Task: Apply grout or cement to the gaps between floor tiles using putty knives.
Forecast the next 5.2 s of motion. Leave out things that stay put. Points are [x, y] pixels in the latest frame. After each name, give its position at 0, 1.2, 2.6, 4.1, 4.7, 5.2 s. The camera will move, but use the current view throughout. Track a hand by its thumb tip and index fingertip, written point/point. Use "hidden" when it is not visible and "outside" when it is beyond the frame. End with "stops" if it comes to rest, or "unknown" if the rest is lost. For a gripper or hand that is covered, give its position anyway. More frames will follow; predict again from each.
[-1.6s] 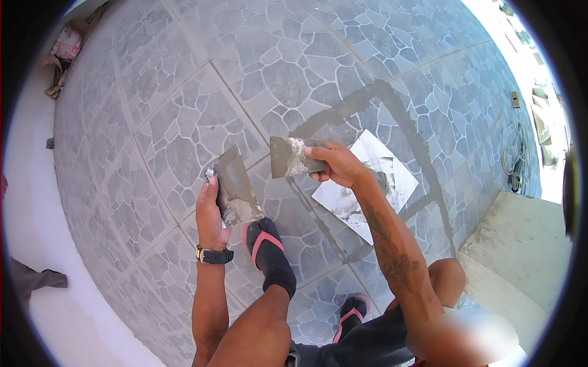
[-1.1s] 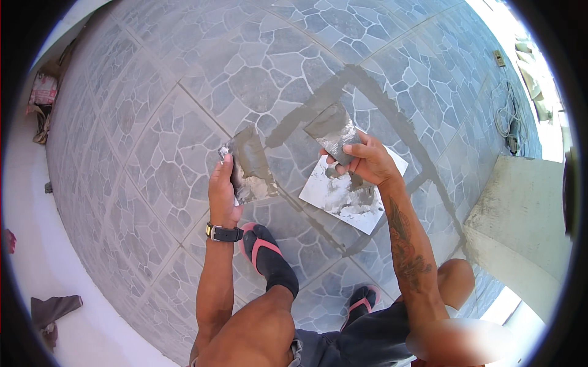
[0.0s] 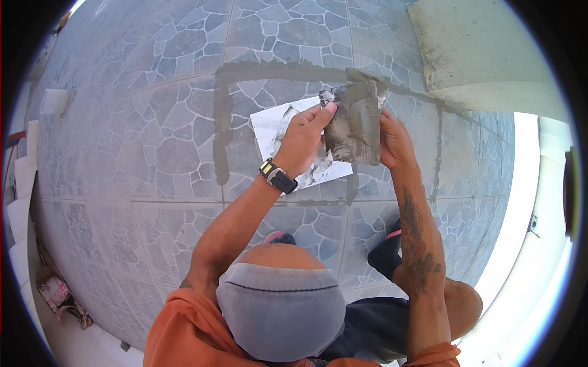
wide metal putty blade: [352, 125] [226, 162] [136, 158] [114, 156] [129, 131] [120, 126]
narrow dark putty scraper: [369, 84] [345, 150] hidden [118, 119] [171, 91] [132, 100]
left hand: [331, 105]/[343, 116] [205, 160]/[216, 152] [120, 156]/[132, 148] [104, 148]/[111, 148] [120, 121]/[128, 122] [110, 123]/[118, 117]
right hand: [376, 110]/[368, 101] [345, 154]/[350, 149] [220, 98]/[219, 92] [120, 133]/[124, 135] [181, 79]/[175, 79] [127, 88]/[139, 94]

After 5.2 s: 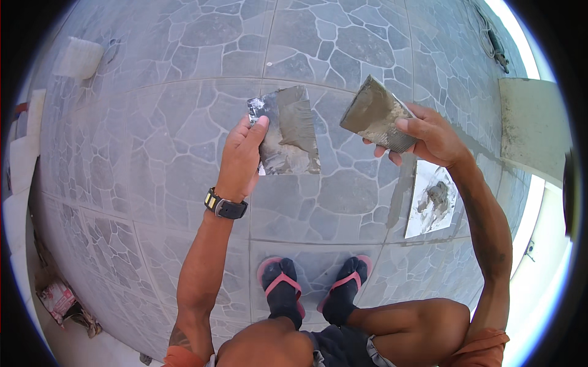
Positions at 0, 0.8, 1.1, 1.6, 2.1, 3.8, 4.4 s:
wide metal putty blade: [287, 131] [310, 181] [334, 190] [332, 188] [308, 203] [273, 245] [283, 242]
narrow dark putty scraper: [378, 117] [381, 170] [403, 187] [396, 199] [359, 192] [378, 108] [348, 103]
left hand: [263, 118]/[276, 112] [301, 171]/[293, 158] [329, 200]/[321, 184] [324, 201]/[318, 184] [296, 182]/[306, 178] [253, 233]/[261, 219] [262, 231]/[272, 219]
right hand: [406, 107]/[378, 111] [397, 188]/[388, 162] [417, 205]/[414, 177] [412, 215]/[406, 189] [391, 197]/[367, 194] [391, 121]/[389, 113] [364, 122]/[361, 112]

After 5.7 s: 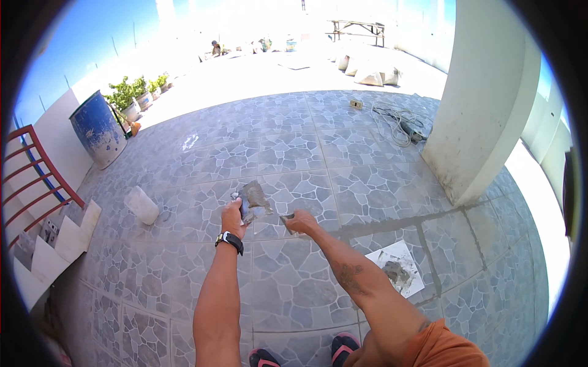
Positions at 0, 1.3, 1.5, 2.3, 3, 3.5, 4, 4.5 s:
wide metal putty blade: [252, 201] [240, 209] [240, 209] [242, 209] [244, 209] stops
narrow dark putty scraper: [288, 223] [307, 226] stops
left hand: [239, 196]/[242, 196] [232, 207]/[235, 209] [231, 206]/[235, 208] [232, 206]/[235, 206] [234, 205]/[236, 207] stops
right hand: [288, 220]/[297, 223] [309, 225]/[316, 228] stops

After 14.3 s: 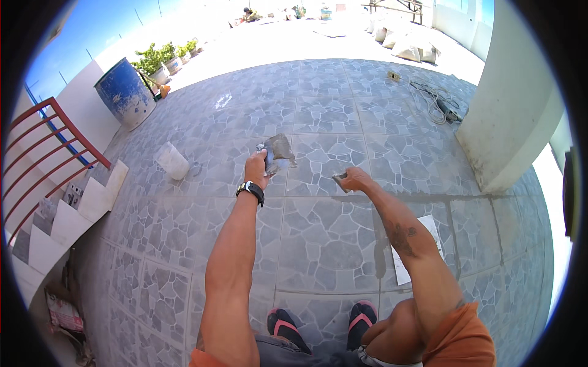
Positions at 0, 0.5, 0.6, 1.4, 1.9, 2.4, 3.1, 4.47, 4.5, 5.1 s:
wide metal putty blade: [277, 153] [278, 154] [277, 154] [274, 156] [276, 155] [274, 155] [251, 146] [286, 209] [288, 209] [296, 217]
narrow dark putty scraper: [341, 182] [339, 183] [337, 183] [335, 182] [335, 184] [336, 185] [322, 147] [301, 227] [301, 227] [310, 224]
left hand: [267, 149]/[270, 150] [267, 150]/[270, 152] [266, 149]/[270, 151] [263, 150]/[265, 151] [264, 150]/[266, 150] [262, 150]/[266, 151] [239, 135]/[245, 134] [278, 220]/[275, 208] [279, 220]/[277, 208] [285, 231]/[292, 216]
right hand: [342, 180]/[349, 184] [342, 182]/[348, 183] [341, 183]/[347, 183] [340, 182]/[344, 186] [338, 184]/[344, 184] [339, 183]/[345, 184] [330, 145]/[330, 148] [313, 222]/[306, 226] [313, 222]/[306, 226] [322, 219]/[315, 223]

